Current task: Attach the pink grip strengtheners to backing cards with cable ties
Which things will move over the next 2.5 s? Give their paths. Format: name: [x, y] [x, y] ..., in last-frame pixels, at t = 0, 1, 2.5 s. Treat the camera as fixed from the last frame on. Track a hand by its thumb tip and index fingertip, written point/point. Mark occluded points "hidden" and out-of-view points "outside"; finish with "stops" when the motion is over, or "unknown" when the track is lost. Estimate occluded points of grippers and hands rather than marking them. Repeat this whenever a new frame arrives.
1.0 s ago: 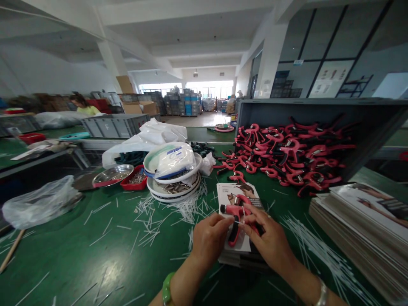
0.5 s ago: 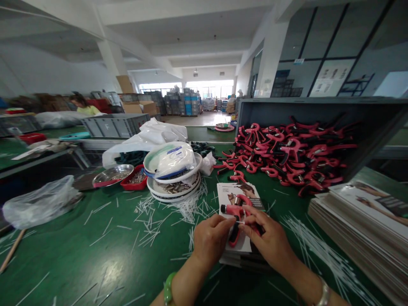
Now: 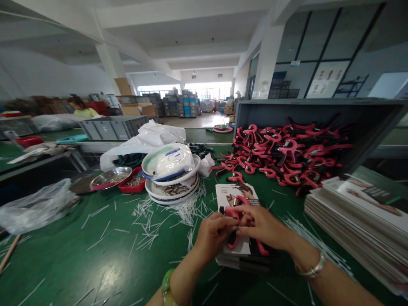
pink and black grip strengthener: [236, 212] [241, 209] [243, 204]
printed backing card: [241, 241] [242, 238] [235, 228]
left hand: [234, 226]/[238, 224] [238, 220]/[240, 223] [235, 218]/[235, 212]
right hand: [236, 231]/[228, 211] [251, 219]/[246, 223] [240, 213]/[239, 221]

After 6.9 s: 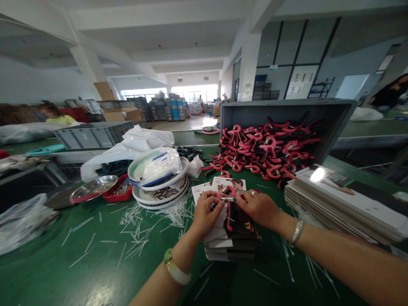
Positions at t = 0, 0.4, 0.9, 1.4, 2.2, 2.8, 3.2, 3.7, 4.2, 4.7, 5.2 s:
pink and black grip strengthener: [228, 201] [229, 202] [225, 203] [223, 204] [160, 231] [95, 259] stops
printed backing card: [232, 218] [233, 219] [228, 217] [224, 216] [163, 235] [105, 253] stops
red-handled scissors: hidden [245, 211] [245, 211] [231, 204] [279, 209] [276, 200] stops
printed backing card: hidden hidden hidden hidden [220, 209] [220, 209] [219, 204] [227, 210] [224, 200] [219, 192] [218, 191]
white cable tie: [227, 199] [228, 199] [232, 210] hidden hidden hidden hidden hidden hidden hidden hidden
white cable tie: hidden hidden hidden hidden hidden hidden [268, 189] [254, 195] [253, 196] [251, 194] [249, 195]
left hand: [223, 202]/[223, 206] [221, 200]/[221, 205] [216, 208]/[212, 205] [217, 210]/[216, 207] unknown
right hand: [244, 201]/[237, 197] [245, 202]/[240, 200] [247, 223]/[244, 208] [238, 222]/[233, 206] [279, 210]/[277, 209] [250, 207]/[247, 209] [276, 184]/[269, 184] [260, 192]/[259, 192] [257, 197]/[257, 197] [254, 193]/[256, 195] [249, 192]/[251, 196]

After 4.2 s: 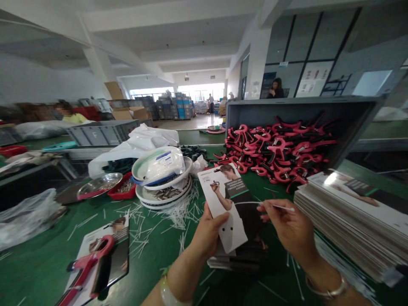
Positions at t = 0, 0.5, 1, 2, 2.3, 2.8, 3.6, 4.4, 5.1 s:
printed backing card: [228, 204] [223, 195] [222, 194] [232, 196] [237, 213] [227, 207] [196, 212] [231, 209] [232, 212]
white cable tie: [260, 203] [258, 201] [256, 202] [233, 206] hidden hidden [208, 204] [222, 207] [233, 209]
left hand: [230, 214]/[218, 196] [228, 205]/[208, 192] [228, 204]/[209, 192] [236, 209]/[231, 202] [229, 216]/[229, 209] [219, 209]/[221, 204] [206, 207]/[204, 204] [224, 213]/[223, 205] [233, 211]/[228, 205]
right hand: [265, 205]/[264, 204] [261, 200]/[263, 202] [256, 198]/[258, 202] [237, 212]/[242, 222] [258, 201]/[259, 205] unknown

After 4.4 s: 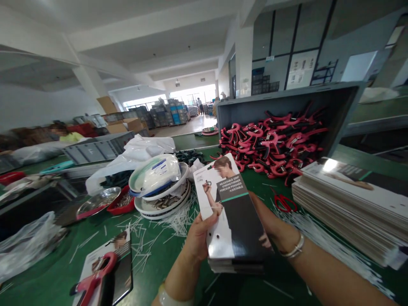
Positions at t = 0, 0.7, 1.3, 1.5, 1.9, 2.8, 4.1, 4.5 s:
white cable tie: [216, 210] [228, 211] hidden hidden hidden hidden hidden hidden
white cable tie: hidden hidden hidden hidden [302, 199] [245, 226] [213, 226] [208, 223]
left hand: [219, 216]/[218, 208] [228, 213]/[224, 208] [223, 207]/[216, 195] [220, 215]/[213, 203] [217, 222]/[210, 211] [222, 231]/[220, 225] [204, 222]/[205, 222] [210, 208]/[215, 212]

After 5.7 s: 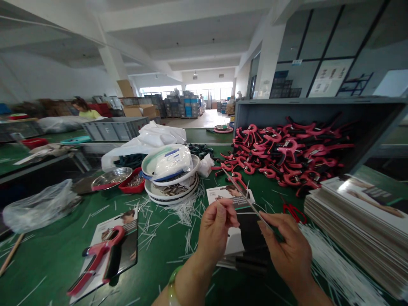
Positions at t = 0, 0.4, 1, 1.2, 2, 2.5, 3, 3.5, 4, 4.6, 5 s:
printed backing card: [246, 198] [248, 201] [246, 201] [245, 202] [234, 212] [243, 211] [249, 215] [240, 215] [243, 232] [242, 236] [242, 236]
pink and black grip strengthener: hidden hidden hidden hidden hidden hidden hidden [244, 179] [243, 200] [238, 215] [239, 216]
white cable tie: [241, 212] [257, 221] [255, 225] [252, 229] [242, 209] hidden hidden hidden hidden hidden hidden
left hand: [224, 204]/[232, 206] [255, 211]/[251, 221] [254, 212]/[251, 221] [251, 206]/[247, 216] [222, 212]/[217, 203] [223, 218]/[216, 199] [224, 215]/[212, 195] [221, 221]/[216, 202] [224, 225]/[219, 204] [202, 195]/[201, 185] [246, 198]/[244, 196]
right hand: [263, 223]/[260, 214] [265, 222]/[263, 218] [265, 223]/[261, 219] [263, 226]/[259, 219] [245, 230]/[235, 223] [261, 219]/[259, 218] unknown

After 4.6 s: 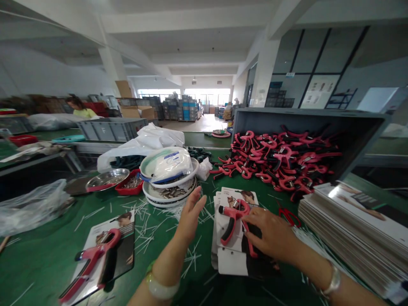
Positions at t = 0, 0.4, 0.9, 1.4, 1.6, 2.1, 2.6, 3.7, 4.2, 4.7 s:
printed backing card: [244, 236] [244, 236] [244, 236] [244, 236] [244, 236] [244, 236] [244, 236] [239, 242] [231, 234] [226, 225]
left hand: [203, 197]/[202, 188] [245, 201]/[243, 200] [242, 204]/[245, 204] [240, 207]/[245, 206] [240, 208]/[247, 205] [241, 204]/[244, 206] [241, 212]/[243, 206] [238, 212]/[240, 210] [221, 214]/[224, 214] [228, 222]/[230, 218]
right hand: [249, 230]/[243, 223] [243, 220]/[240, 224] [240, 206]/[240, 214] [240, 206]/[244, 215] [240, 208]/[245, 214] [246, 210]/[241, 208] [240, 208]/[236, 208] [246, 228]/[244, 234] [242, 232]/[237, 236] [232, 225]/[231, 223]

